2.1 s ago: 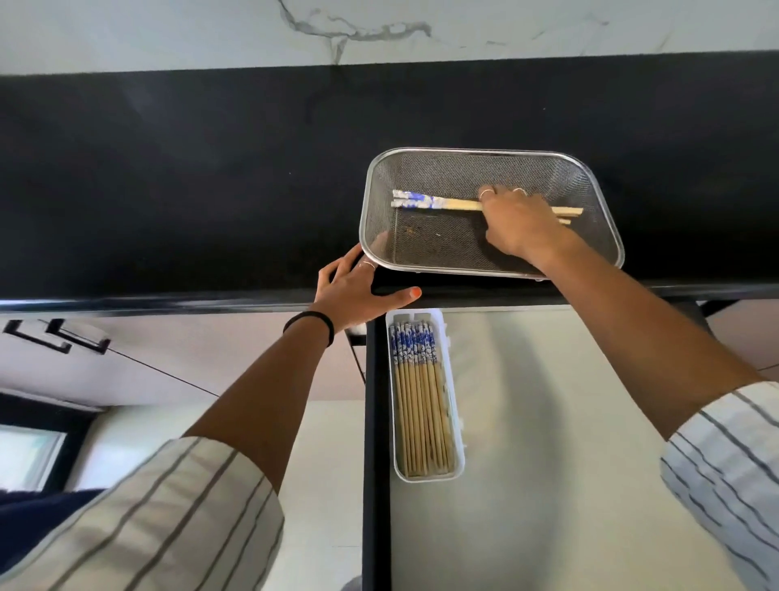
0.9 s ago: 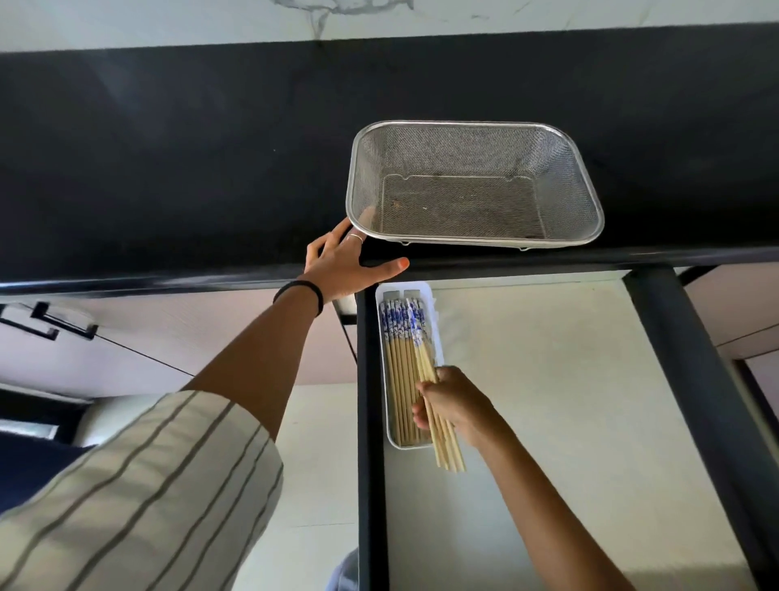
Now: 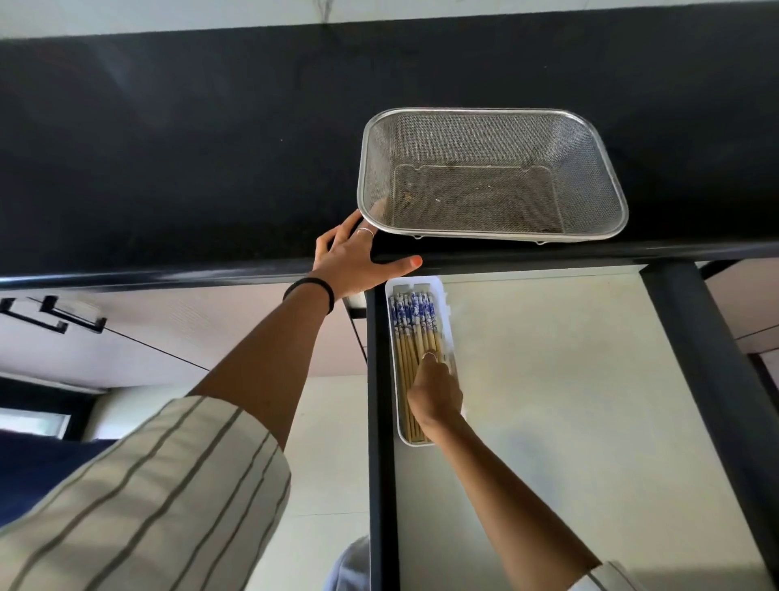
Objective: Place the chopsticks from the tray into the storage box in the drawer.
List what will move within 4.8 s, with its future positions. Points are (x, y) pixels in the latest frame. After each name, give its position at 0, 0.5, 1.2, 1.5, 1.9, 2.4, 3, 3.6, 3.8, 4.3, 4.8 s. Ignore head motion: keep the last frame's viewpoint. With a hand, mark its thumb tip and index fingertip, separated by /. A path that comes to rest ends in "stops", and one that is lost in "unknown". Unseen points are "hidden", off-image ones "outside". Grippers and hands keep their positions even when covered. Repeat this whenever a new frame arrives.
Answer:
right hand: (434, 374)/(425, 364) (439, 379)/(437, 338) (430, 398)/(430, 357) (428, 403)/(430, 364) (419, 402)/(436, 365) (417, 405)/(410, 375) (417, 403)/(430, 368) (417, 403)/(431, 362) (421, 395)/(429, 353) (420, 399)/(434, 358) (414, 409)/(428, 368)

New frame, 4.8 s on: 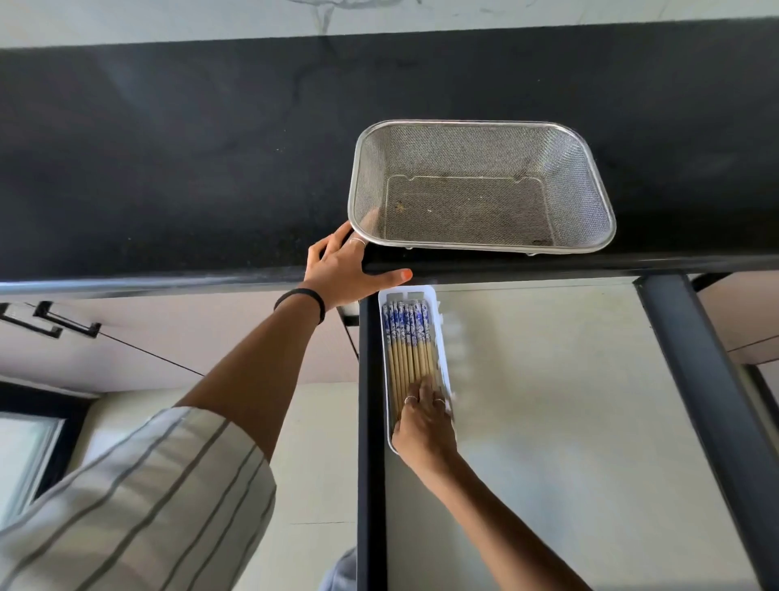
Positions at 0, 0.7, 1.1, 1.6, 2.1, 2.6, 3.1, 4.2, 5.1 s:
left hand: (407, 271)/(379, 208) (407, 271)/(380, 208) (408, 272)/(380, 209) (406, 273)/(380, 208) (406, 273)/(379, 209) (408, 273)/(381, 212) (409, 277)/(386, 220) stops
right hand: (405, 419)/(420, 377) (405, 421)/(400, 387) (415, 414)/(422, 378) (406, 418)/(415, 393) (408, 421)/(424, 385) (402, 426)/(408, 387) (402, 422)/(410, 380) (406, 415)/(393, 377) (412, 413)/(403, 366)

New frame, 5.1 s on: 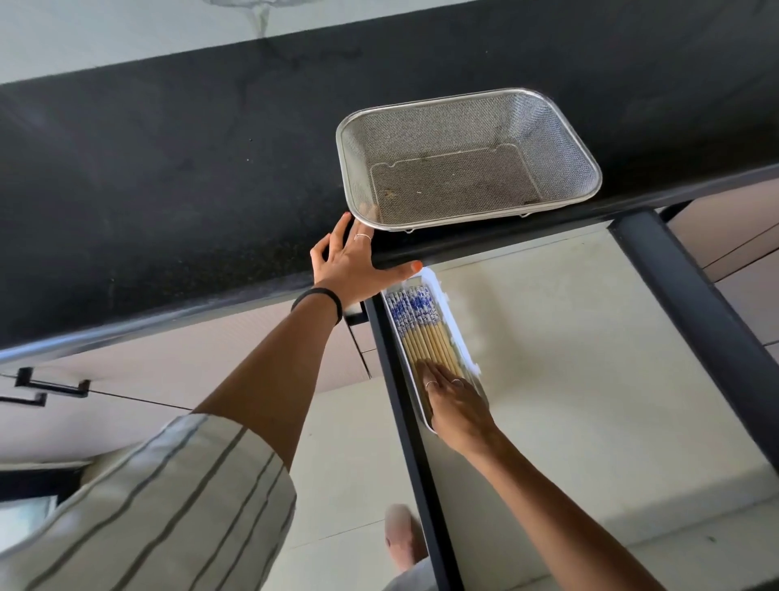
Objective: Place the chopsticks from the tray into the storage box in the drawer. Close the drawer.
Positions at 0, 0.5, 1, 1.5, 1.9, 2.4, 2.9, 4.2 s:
kitchen drawer with black sides and handle: (572, 380) (572, 380) (572, 380) (572, 380) (572, 380) (578, 383) (558, 352) (485, 280)
left hand: (421, 265)/(381, 211) (419, 267)/(381, 219) (420, 299)/(380, 245) (571, 418)/(509, 354) outside/(594, 480) outside/(600, 518) (628, 571)/(575, 481) (457, 298)/(416, 276)
right hand: (440, 392)/(421, 350) (447, 398)/(427, 351) (491, 415)/(466, 380) (617, 478)/(570, 441) (648, 566)/(616, 517) outside/(627, 552) (649, 571)/(612, 514) (480, 286)/(498, 253)

